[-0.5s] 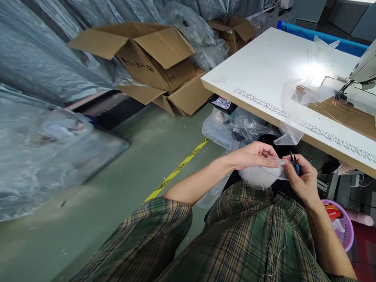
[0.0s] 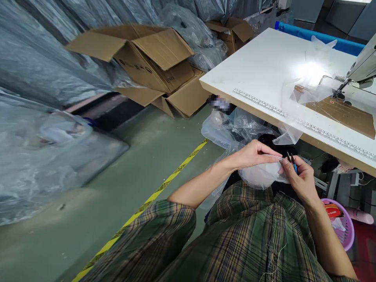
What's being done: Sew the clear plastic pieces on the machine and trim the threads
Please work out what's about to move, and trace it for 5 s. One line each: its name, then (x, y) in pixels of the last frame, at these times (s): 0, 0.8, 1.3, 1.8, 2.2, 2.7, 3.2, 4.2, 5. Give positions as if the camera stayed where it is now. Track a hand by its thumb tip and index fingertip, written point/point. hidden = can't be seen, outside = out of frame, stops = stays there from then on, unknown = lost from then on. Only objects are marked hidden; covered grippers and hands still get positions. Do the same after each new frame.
blue-handled thread snips: (292, 162) (285, 165) (295, 156) (293, 170) (296, 169) (289, 155) (282, 178) (275, 158) (284, 159)
round translucent plastic piece: (262, 174) (263, 175) (265, 175) (262, 171) (260, 169) (246, 155) hidden hidden hidden
sewn translucent plastic strip: (289, 122) (289, 122) (289, 122) (289, 122) (289, 122) (283, 136) (263, 167) (261, 168) (260, 171)
left hand: (279, 162)/(282, 157) (282, 164)/(276, 165) (281, 167)/(277, 168) (263, 172)/(263, 163) (274, 147)/(273, 139) (279, 165)/(274, 169) (275, 168)/(274, 169) (270, 165)/(267, 166) (272, 170)/(269, 173)
right hand: (282, 159)/(281, 171) (287, 162)/(282, 177) (288, 161)/(283, 164) (283, 167)/(283, 173) (284, 165)/(288, 171) (278, 150)/(280, 157) (270, 175)/(265, 172) (276, 153)/(270, 165) (274, 160)/(270, 162)

